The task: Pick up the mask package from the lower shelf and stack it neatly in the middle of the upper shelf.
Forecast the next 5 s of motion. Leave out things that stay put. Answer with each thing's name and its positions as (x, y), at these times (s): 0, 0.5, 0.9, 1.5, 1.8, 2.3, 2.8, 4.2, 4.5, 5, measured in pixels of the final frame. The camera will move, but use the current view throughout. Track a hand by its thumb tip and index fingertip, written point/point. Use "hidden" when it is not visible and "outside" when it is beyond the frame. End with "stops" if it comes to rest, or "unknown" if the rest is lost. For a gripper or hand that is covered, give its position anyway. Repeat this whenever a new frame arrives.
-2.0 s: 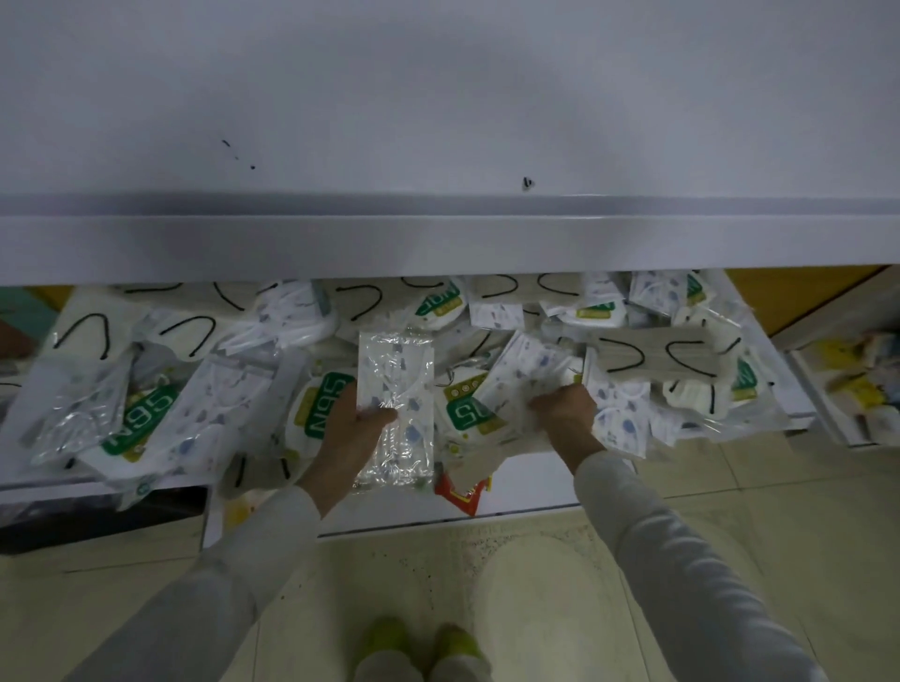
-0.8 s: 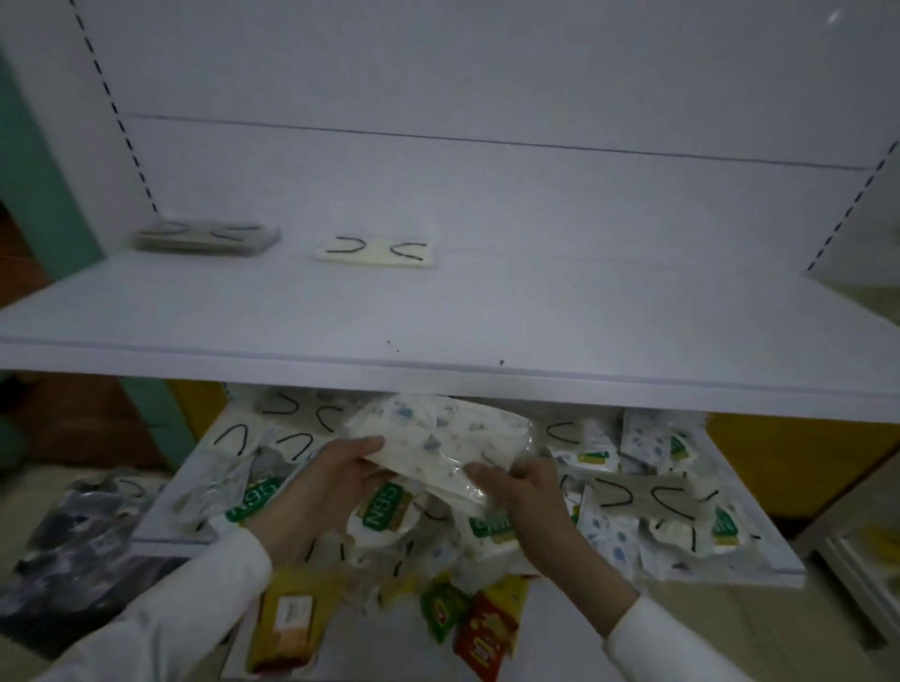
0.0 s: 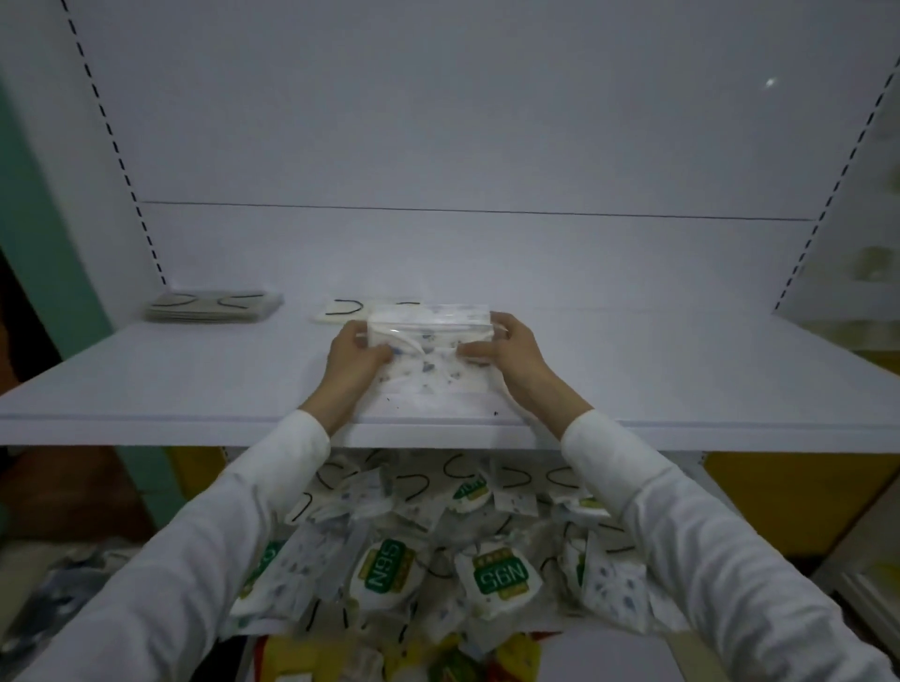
blue-patterned white mask packs: (429, 352) (436, 353) (516, 319) (540, 308) (535, 313) (537, 310) (546, 317) hidden hidden hidden
blue-patterned white mask packs: (298, 565) (298, 565) (298, 565) (298, 565) (298, 565) (298, 565) (298, 565) (298, 565) (316, 555) (214, 576)
left hand: (393, 350)/(383, 332) (376, 351)/(369, 359) (461, 321)/(459, 315) (499, 303)/(497, 302) (495, 312)/(495, 314) (496, 301)/(495, 300) (525, 334)/(531, 333) (269, 564)/(268, 570) (294, 566)/(276, 553) (200, 576)/(192, 575)
right hand: (454, 355)/(472, 325) (500, 349)/(486, 353) (579, 332)/(574, 326) (590, 315)/(590, 311) (580, 310)/(576, 309) (583, 301)/(585, 296) (565, 327)/(560, 309) (334, 567)/(332, 569) (343, 553)/(337, 556) (271, 528)/(269, 540)

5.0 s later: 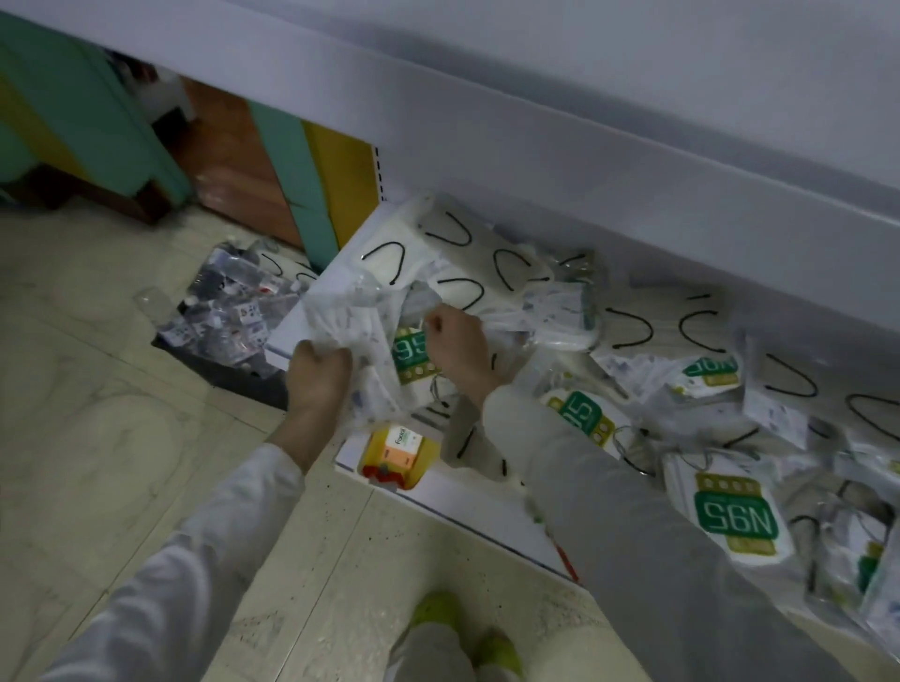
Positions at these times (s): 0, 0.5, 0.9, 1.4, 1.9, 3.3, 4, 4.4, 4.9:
blue-patterned white mask packs: (359, 359) (269, 378) (410, 360) (417, 390) (428, 390) (478, 393) (446, 401) (525, 366) (576, 424)
left hand: (343, 353)/(333, 343) (258, 382)/(246, 368) (337, 326)/(364, 335) (422, 383)/(407, 362) (430, 384)/(417, 363) (436, 362)/(455, 362) (429, 388)/(432, 368) (484, 337)/(509, 346) (564, 410)/(547, 375)
right hand: (432, 322)/(427, 338) (390, 306)/(398, 295) (449, 351)/(456, 342) (539, 342)/(550, 329) (542, 314)/(545, 313) (536, 377)/(516, 374) (582, 333)/(583, 344) (509, 406)/(512, 410) (632, 476)/(630, 444)

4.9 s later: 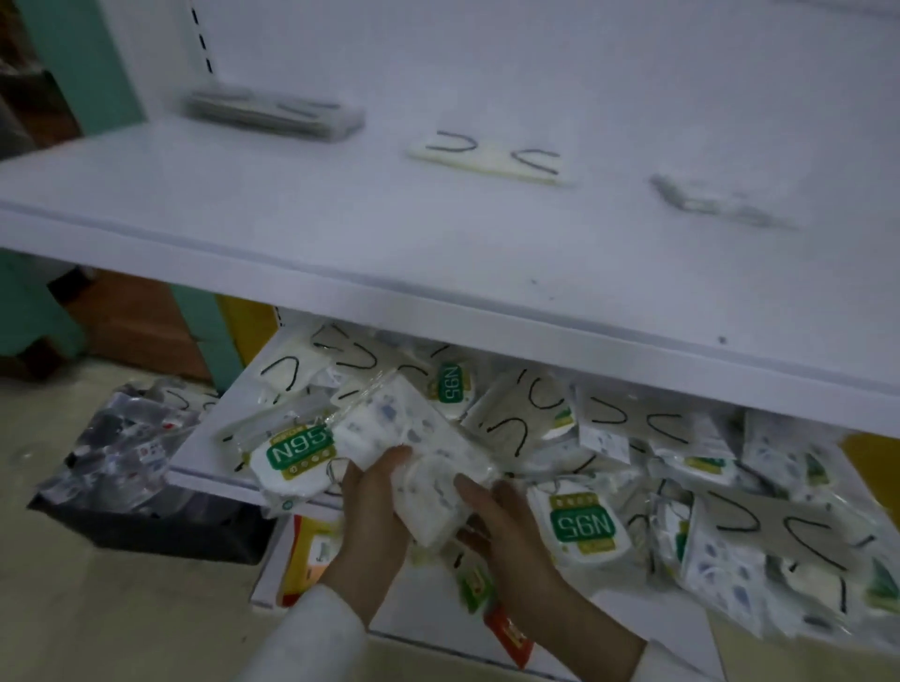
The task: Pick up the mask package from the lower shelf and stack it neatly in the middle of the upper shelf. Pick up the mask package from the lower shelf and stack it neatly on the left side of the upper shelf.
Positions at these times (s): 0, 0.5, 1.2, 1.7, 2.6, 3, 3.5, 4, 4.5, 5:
blue-patterned white mask packs: (415, 453) (660, 317) (630, 223) (808, 144) (748, 179) (754, 180) (771, 192) (771, 192) (771, 192) hidden
left hand: (411, 448)/(400, 426) (523, 383)/(474, 296) (532, 206)/(543, 217) (731, 110)/(716, 125) (721, 208)/(688, 153) (713, 208)/(692, 149) (846, 188)/(823, 190) outside (798, 615)/(779, 605) (797, 590)/(801, 596)
right hand: (445, 475)/(459, 462) (844, 330)/(881, 298) (742, 246)/(739, 236) outside (820, 175)/(829, 185) (836, 174)/(841, 179) outside outside outside (899, 594)/(891, 606)

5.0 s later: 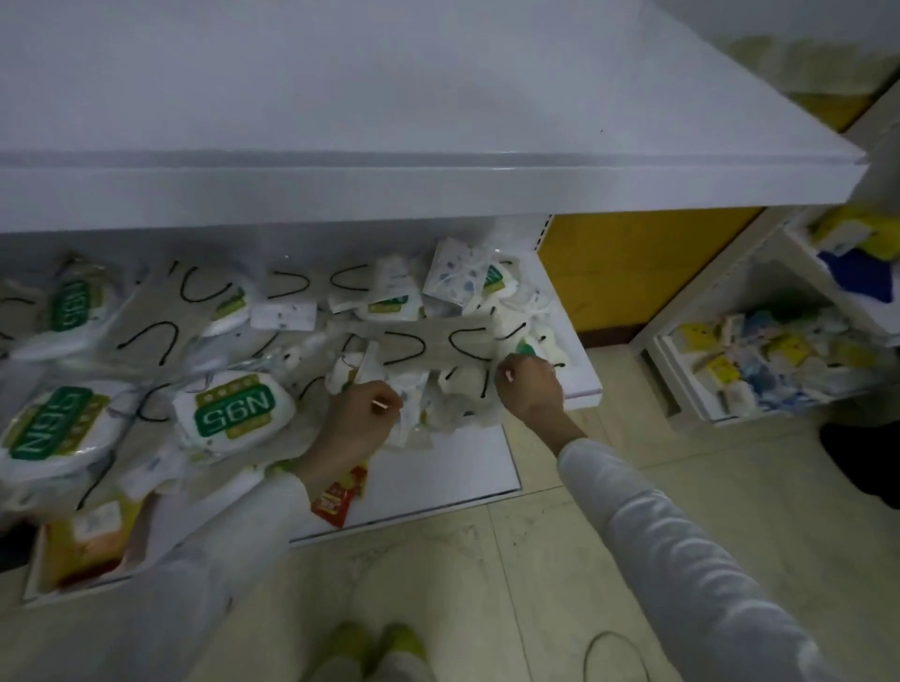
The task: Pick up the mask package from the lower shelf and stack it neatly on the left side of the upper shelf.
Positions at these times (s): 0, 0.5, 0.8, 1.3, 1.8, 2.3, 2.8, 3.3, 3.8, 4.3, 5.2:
grey mask packs with black loops: (437, 345) (434, 342) (414, 338) (313, 367) (192, 371) (223, 378) (293, 372) (109, 411) outside (18, 395) outside
left hand: (392, 404)/(400, 406) (360, 386)/(374, 385) (344, 370)/(359, 374) (297, 365)/(306, 349) (175, 367)/(176, 350) (205, 370)/(211, 348) (266, 365)/(272, 355) (90, 400)/(77, 390) outside outside outside
right hand: (502, 371)/(505, 381) (420, 369)/(421, 340) (428, 343)/(421, 334) (371, 347)/(329, 333) (296, 303)/(308, 290) (317, 262)/(308, 253) (318, 370)/(327, 383) (189, 319)/(199, 334) unknown

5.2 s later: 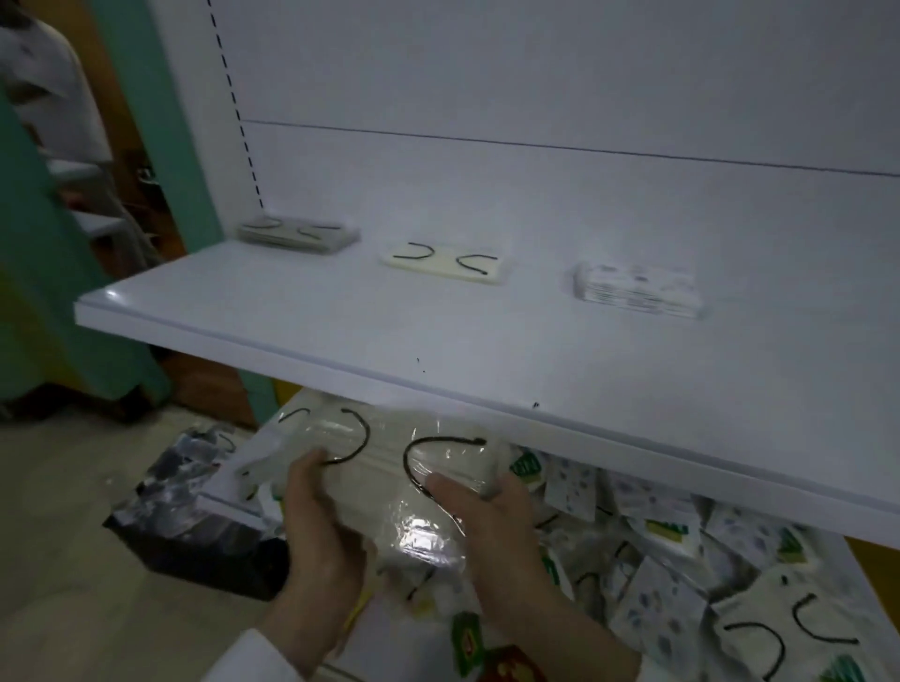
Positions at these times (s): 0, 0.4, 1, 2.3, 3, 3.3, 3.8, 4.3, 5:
grey mask packs with black loops: (394, 471) (511, 267) (531, 323) (269, 215) (293, 226) stops
left hand: (344, 445)/(362, 434) (424, 278)/(417, 249) (447, 326)/(445, 328) (205, 204)/(201, 195) (232, 203)/(240, 205) (205, 190)/(214, 188) (178, 297)/(197, 298) (220, 481)/(229, 482) (234, 458)/(234, 459)
right hand: (425, 484)/(442, 480) (572, 293)/(578, 260) (607, 339)/(604, 315) (316, 217)/(319, 222) (337, 216)/(342, 224) (333, 207)/(362, 207) (245, 290)/(271, 259) (274, 512)/(263, 508) (344, 449)/(344, 449)

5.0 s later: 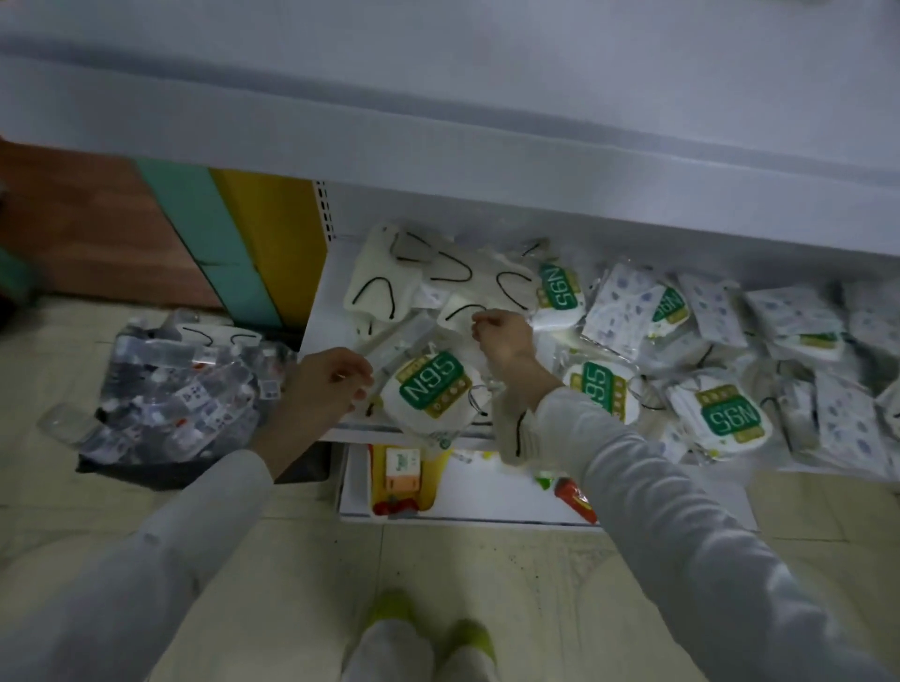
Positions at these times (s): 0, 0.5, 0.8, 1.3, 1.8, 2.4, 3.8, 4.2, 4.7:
grey mask pack with black loops: (481, 278) (466, 270) (476, 275) (523, 302) (544, 359) outside outside outside outside
left hand: (355, 374)/(369, 377) (369, 363)/(388, 361) (388, 358)/(404, 356) (518, 370)/(495, 348) (497, 379)/(460, 328) outside outside outside outside
right hand: (483, 327)/(472, 326) (473, 280)/(481, 249) (484, 262)/(489, 262) (525, 285)/(523, 291) (665, 385)/(653, 337) outside outside outside outside

